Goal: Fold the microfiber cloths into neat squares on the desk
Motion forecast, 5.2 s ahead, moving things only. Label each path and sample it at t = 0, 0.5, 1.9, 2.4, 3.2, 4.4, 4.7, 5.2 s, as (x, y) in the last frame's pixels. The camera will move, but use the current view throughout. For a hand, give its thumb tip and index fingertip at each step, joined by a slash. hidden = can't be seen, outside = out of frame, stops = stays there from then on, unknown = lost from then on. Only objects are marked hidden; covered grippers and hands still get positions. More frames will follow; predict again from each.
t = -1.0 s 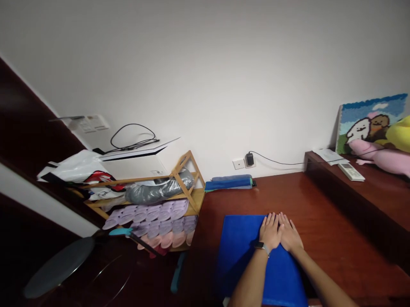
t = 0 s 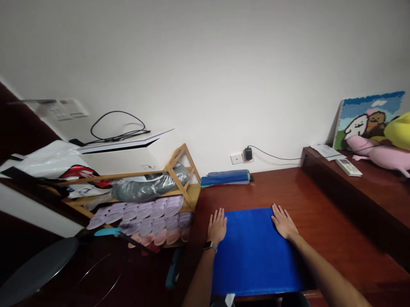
left hand: (225, 218)/(225, 208) (275, 219)/(271, 207) (255, 224)/(253, 211) (231, 242)/(225, 228) (227, 239)/(222, 227) (228, 262)/(222, 244) stops
right hand: (272, 216)/(273, 206) (273, 216)/(272, 206) (277, 231)/(277, 219) (277, 233)/(278, 220) (281, 248)/(281, 233) (282, 254)/(284, 237) stops

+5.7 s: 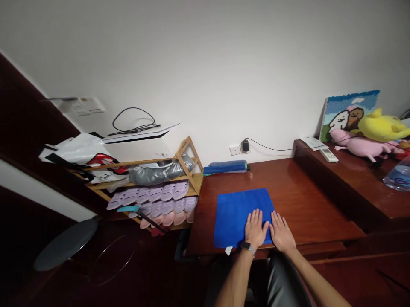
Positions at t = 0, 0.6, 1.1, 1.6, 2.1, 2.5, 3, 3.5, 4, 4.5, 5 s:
left hand: (264, 222)/(260, 210) (226, 226)/(220, 215) (226, 225)/(221, 212) (252, 198)/(248, 191) (224, 202)/(220, 193) (223, 201)/(219, 193) (262, 206)/(259, 197) (222, 212)/(219, 202) (223, 211)/(221, 200) (255, 217)/(252, 206) (222, 220)/(218, 210)
right hand: (270, 224)/(271, 213) (267, 210)/(269, 201) (260, 196)/(262, 189) (260, 196)/(262, 190) (261, 198)/(264, 191) (263, 203)/(264, 195) (263, 203)/(264, 195) (263, 203)/(264, 195) (265, 212)/(266, 203) (266, 212)/(265, 203) (266, 216)/(267, 207)

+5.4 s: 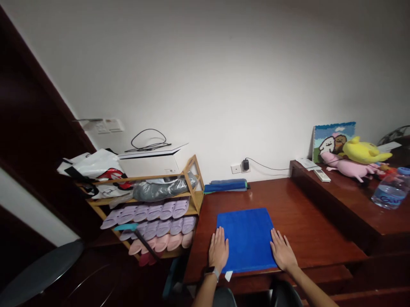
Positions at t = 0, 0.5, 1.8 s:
left hand: (227, 239)/(225, 228) (248, 247)/(244, 235) (223, 254)/(220, 241)
right hand: (270, 242)/(270, 230) (270, 241)/(270, 230) (271, 251)/(270, 238)

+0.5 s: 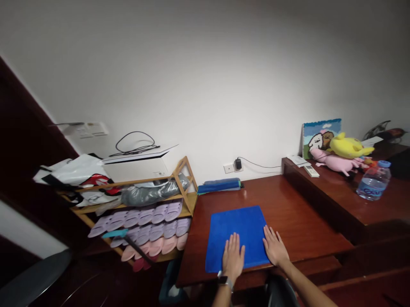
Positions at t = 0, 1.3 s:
left hand: (242, 248)/(238, 236) (217, 257)/(213, 244)
right hand: (263, 240)/(263, 229) (264, 250)/(264, 237)

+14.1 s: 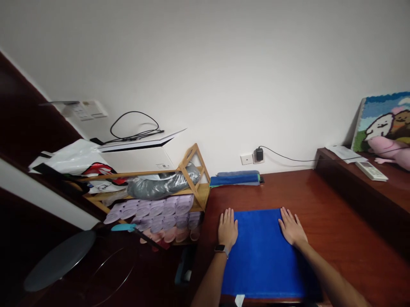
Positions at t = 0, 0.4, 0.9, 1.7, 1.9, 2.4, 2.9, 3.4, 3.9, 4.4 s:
left hand: (237, 220)/(236, 209) (278, 222)/(273, 210) (233, 223)/(230, 213) (281, 241)/(276, 225) (246, 239)/(241, 226) (231, 240)/(227, 227) (242, 242)/(240, 227) (242, 256)/(239, 240) (230, 261)/(228, 244) (211, 244)/(212, 233)
right hand: (280, 220)/(281, 209) (280, 220)/(281, 209) (280, 221)/(281, 210) (284, 234)/(284, 221) (284, 234)/(285, 221) (286, 248)/(287, 232) (289, 248)/(288, 233) (290, 250)/(289, 234) (290, 264)/(289, 245) (254, 260)/(256, 237)

